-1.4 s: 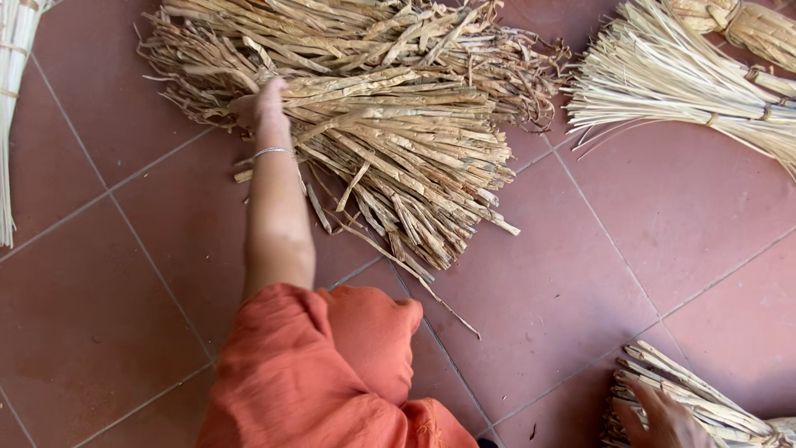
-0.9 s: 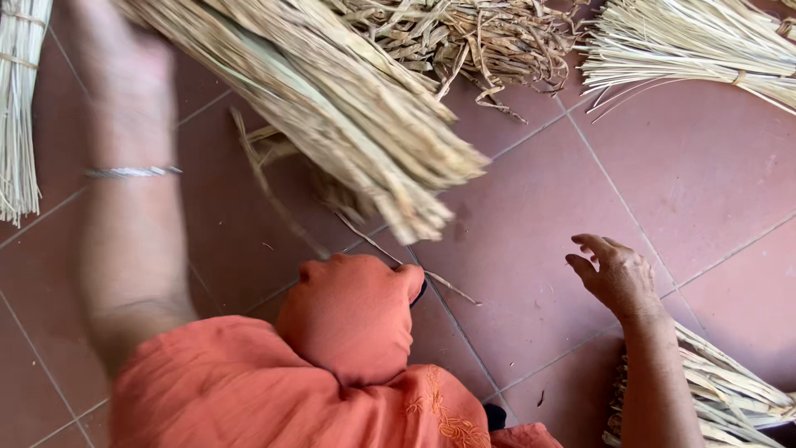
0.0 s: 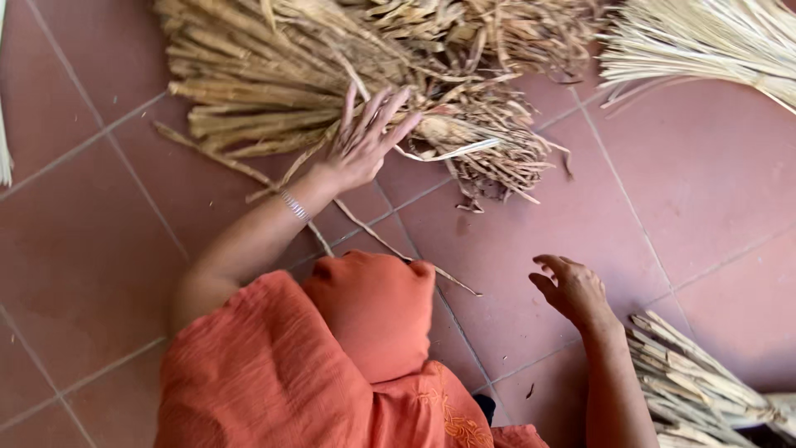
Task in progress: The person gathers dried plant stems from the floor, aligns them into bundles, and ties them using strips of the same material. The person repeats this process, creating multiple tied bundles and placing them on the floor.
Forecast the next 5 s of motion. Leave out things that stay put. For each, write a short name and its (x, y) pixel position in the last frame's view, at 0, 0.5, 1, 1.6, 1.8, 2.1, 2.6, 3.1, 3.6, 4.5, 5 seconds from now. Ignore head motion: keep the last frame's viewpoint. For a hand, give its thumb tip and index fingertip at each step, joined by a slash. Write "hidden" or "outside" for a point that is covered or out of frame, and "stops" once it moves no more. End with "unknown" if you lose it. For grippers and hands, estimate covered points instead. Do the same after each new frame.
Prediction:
large bundle of brown dried stems: (336, 93) (343, 95) (343, 95) (337, 72) (356, 34) (348, 36) (349, 60) stops
long flat dried stem: (236, 167) (234, 168) (362, 26) outside outside outside outside outside outside hidden hidden
bunch of thin white strips: (709, 47) (709, 47) (709, 47) (709, 47) (709, 47) (709, 47) (709, 47) (709, 47) outside outside outside
left hand: (372, 148)/(408, 118) (288, 177)/(289, 170) (375, 37)/(378, 17) (430, 98)/(472, 71) (455, 63)/(499, 41) (437, 71)/(486, 47) (419, 81)/(463, 55) (384, 97)/(437, 71) (382, 88)/(426, 68) (497, 110)/(511, 89) (436, 113)/(476, 105)
right hand: (534, 278)/(537, 260) (536, 277)/(539, 260) (527, 282)/(531, 266) (534, 284)/(540, 268) (554, 282)/(560, 266) (614, 268)/(619, 249) (677, 185)/(722, 117) (692, 123)/(762, 22) (714, 103)/(734, 70) (691, 322)/(696, 300) (653, 404)/(681, 404)

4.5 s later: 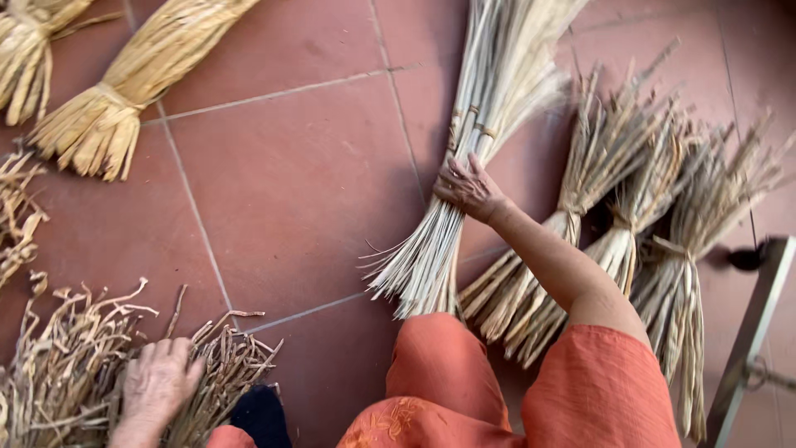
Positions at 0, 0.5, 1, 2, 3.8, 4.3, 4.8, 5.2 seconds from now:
bunch of thin white strips: (475, 143) (461, 127) stops
pair of tied tan stem bundles: (143, 72) (143, 72) (143, 72) (143, 72) (228, 80) (238, 72) (248, 80) (251, 88)
pair of tied golden stem bundles: (25, 44) (25, 44) (25, 44) (25, 44) (25, 44) (37, 23) (49, 4) (116, 46)
left hand: (205, 364)/(187, 342) (201, 407)/(200, 368) (64, 397)/(81, 347) (167, 198)/(151, 173) (200, 175)/(194, 136) unknown
right hand: (453, 195)/(434, 185) (520, 245)/(526, 219) (458, 245)/(460, 221) (480, 148)/(484, 133) (220, 187)/(274, 144) (227, 207)/(256, 164) (226, 213)/(251, 168) (216, 207)/(242, 164)

